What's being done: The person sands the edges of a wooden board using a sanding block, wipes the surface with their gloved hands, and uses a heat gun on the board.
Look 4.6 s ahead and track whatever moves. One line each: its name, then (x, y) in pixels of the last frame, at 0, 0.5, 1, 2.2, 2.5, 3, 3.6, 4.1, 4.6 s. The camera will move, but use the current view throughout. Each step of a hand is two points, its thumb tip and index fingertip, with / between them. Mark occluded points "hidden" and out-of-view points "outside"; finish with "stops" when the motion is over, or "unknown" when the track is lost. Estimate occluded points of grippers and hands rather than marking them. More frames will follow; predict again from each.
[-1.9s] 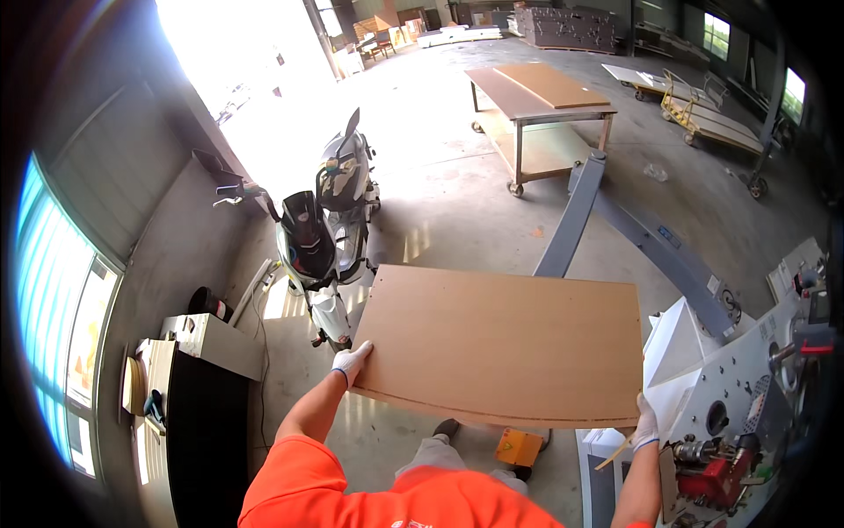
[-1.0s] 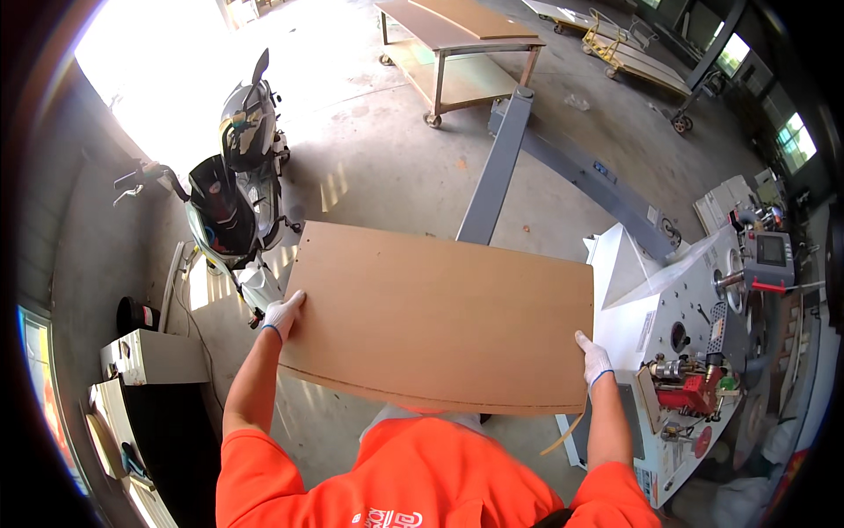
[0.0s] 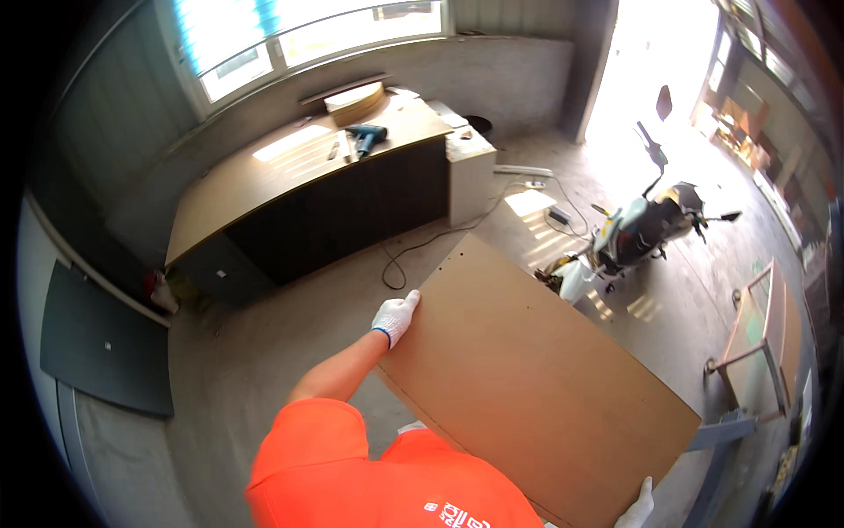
large wooden board: (534, 376) (338, 284) (251, 225) (169, 220) (165, 207) (167, 201) (159, 208) (179, 188) (194, 191)
left hand: (415, 292)/(413, 315) (224, 292)/(236, 310) (162, 277)/(176, 282) (133, 238)/(141, 237) (156, 196)/(157, 197) (135, 206)/(135, 212) (135, 202)/(136, 207) (149, 202)/(149, 201) (172, 194)/(174, 188)
right hand: (649, 481)/(641, 480) (511, 291)/(509, 296) (361, 194)/(364, 189) (221, 182)/(236, 166) (191, 198)/(198, 183) (181, 192)/(194, 178) (154, 207)/(163, 192) (193, 185)/(210, 166) (199, 147)/(207, 162)

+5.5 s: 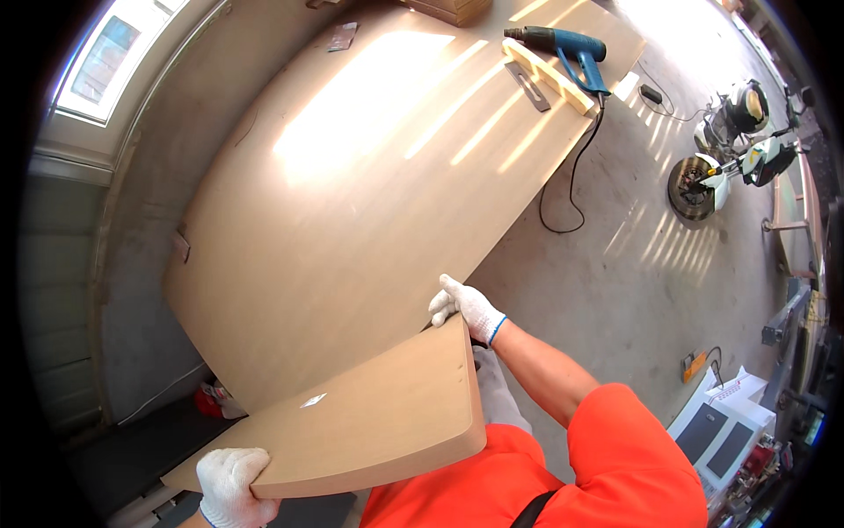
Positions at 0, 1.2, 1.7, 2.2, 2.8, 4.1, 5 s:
large wooden board: (363, 422) (348, 307) (334, 306) (332, 316) (348, 306) (363, 297) (364, 302)
flat metal scraper blade: (527, 86) (527, 86) (527, 86) (537, 216) (491, 415) (458, 403) (482, 406)
left hand: (279, 479)/(268, 464) (349, 237)/(325, 219) (381, 280)/(357, 250) (378, 279)/(355, 253) (499, 345)/(496, 342) (499, 372)/(481, 364) (501, 368)/(486, 355)
right hand: (441, 276)/(434, 307) (475, 302)/(477, 325) (532, 107)/(553, 101) (537, 248)/(535, 252) (479, 409)/(473, 405) (456, 385)/(448, 390) (473, 391)/(470, 398)

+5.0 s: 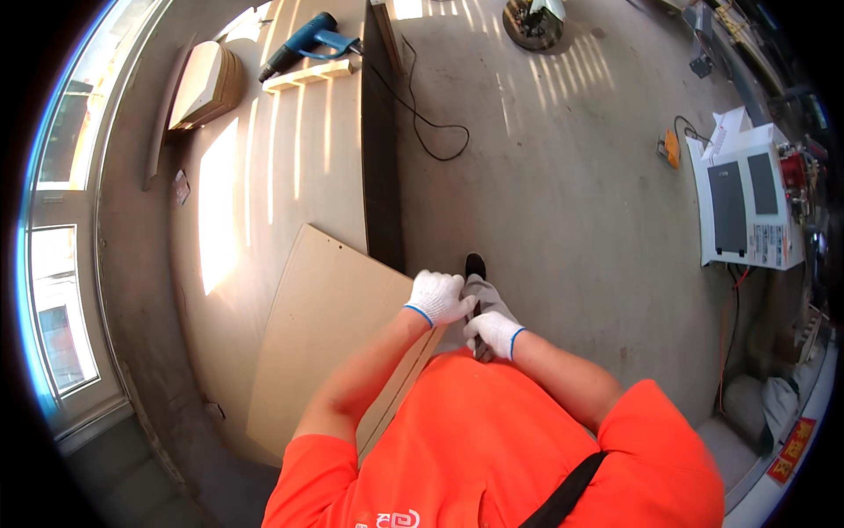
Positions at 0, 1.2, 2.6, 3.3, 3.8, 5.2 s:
large wooden board: (330, 337) (345, 341) (344, 350) (345, 346) (352, 346) (341, 343)
flat metal scraper blade: (479, 337) (463, 340) (478, 325) (463, 312) (465, 316) (407, 267)
left hand: (470, 296)/(452, 296) (428, 277)/(415, 288) (458, 297)/(455, 295) (277, 245)/(269, 243) (289, 253)/(287, 260) (296, 256)/(295, 262)
right hand: (467, 331)/(469, 338) (449, 330)/(453, 337) (468, 341)/(476, 327) (457, 318)/(471, 293) (460, 320)/(469, 300) (410, 276)/(416, 260)

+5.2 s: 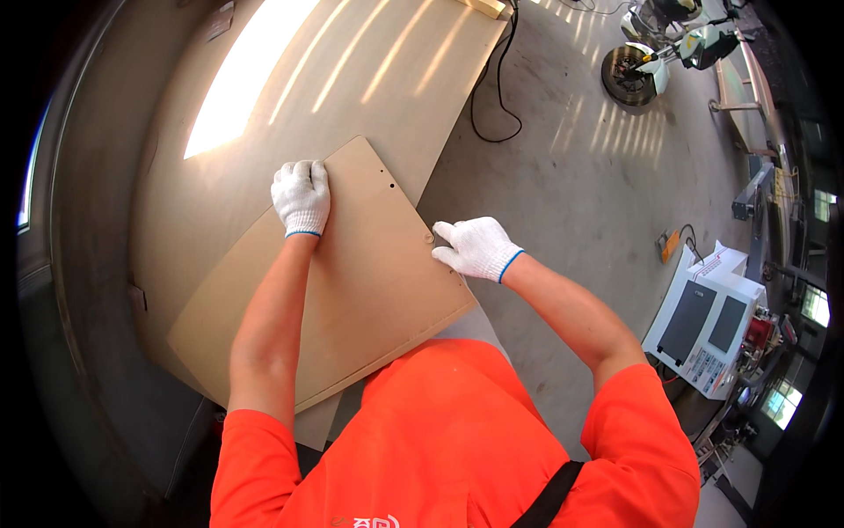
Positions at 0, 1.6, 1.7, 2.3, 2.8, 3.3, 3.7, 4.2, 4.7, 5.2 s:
large wooden board: (323, 284) (299, 298) (300, 298) (298, 298) (330, 310) (337, 308) (331, 307) (307, 305) (294, 310) (284, 308)
flat metal scraper blade: (440, 239) (371, 132) (370, 132) (360, 133) (479, 206) (483, 227) (442, 229) (338, 222) (233, 226) (185, 225)
left hand: (318, 162)/(313, 169) (326, 169)/(323, 175) (326, 169)/(324, 175) (341, 341)/(329, 368) (359, 376)/(349, 386) (266, 272)/(238, 289) (271, 273)/(242, 290) (279, 271)/(247, 287) (286, 268)/(253, 285) (291, 265)/(256, 281)
right hand: (439, 250)/(449, 235) (373, 140)/(373, 128) (372, 139)/(371, 128) (369, 141)/(353, 133) (486, 220)/(470, 198) (487, 234)/(467, 214) (451, 234)/(430, 220) (341, 228)/(328, 217) (233, 232)/(237, 221) (185, 235)/(189, 225)

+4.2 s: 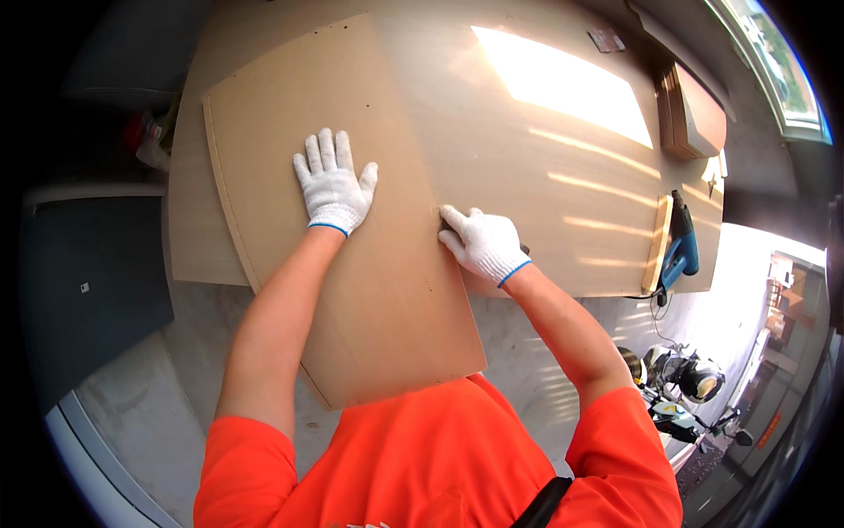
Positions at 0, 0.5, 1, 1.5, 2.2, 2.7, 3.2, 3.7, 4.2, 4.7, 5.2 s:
large wooden board: (343, 211) (332, 198) (330, 187) (327, 187) (340, 210) (352, 233) stops
flat metal scraper blade: (451, 226) (410, 103) (391, 36) (388, 5) (539, 352) (515, 369) (457, 196) (461, 230) (457, 200) (486, 337) (471, 327)
left hand: (369, 167)/(339, 133) (376, 175)/(344, 140) (383, 181)/(350, 143) (384, 182)/(350, 145) (370, 169)/(338, 133) (351, 238)/(330, 202) (291, 307)/(290, 301) (292, 307)/(291, 303) (290, 308)/(290, 303) (288, 311)/(284, 305) (323, 212)/(299, 193)
right hand: (447, 232)/(450, 212) (405, 107)/(415, 106) (382, 39)/(388, 39) (374, 9)/(385, 7) (526, 352)/(536, 346) (502, 360)/(508, 355) (468, 201)/(467, 197) (477, 230)/(474, 225) (469, 202)/(470, 199) (501, 331)/(506, 326) (466, 307)/(465, 299)

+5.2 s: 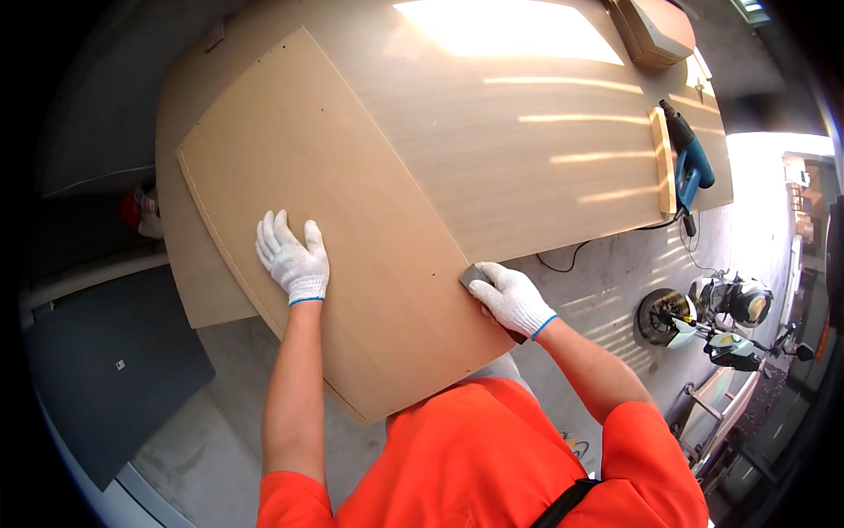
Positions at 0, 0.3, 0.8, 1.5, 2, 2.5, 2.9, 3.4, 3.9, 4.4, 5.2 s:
large wooden board: (340, 231) (340, 230) (342, 229) (335, 237) (348, 232) (361, 247) (353, 239) (359, 236) stops
flat metal scraper blade: (488, 301) (476, 273) (437, 207) (514, 363) (541, 332) (529, 280) (522, 294) (525, 288) (528, 281) hidden hidden
left hand: (310, 225)/(282, 212) (311, 225)/(284, 213) (314, 221)/(284, 208) (283, 308)/(269, 315) (325, 327)/(299, 322) (409, 242)/(419, 190) (416, 247)/(423, 193) (417, 245)/(422, 191) (413, 233)/(435, 181) stops
right hand: (476, 281)/(475, 274) (462, 254)/(461, 254) (425, 193)/(430, 206) (510, 341)/(506, 350) (540, 311)/(534, 308) (528, 290)/(533, 274) (522, 311)/(524, 292) (433, 398)/(435, 382) (530, 291)/(529, 280) (447, 368)/(448, 366) (506, 308)/(508, 308)

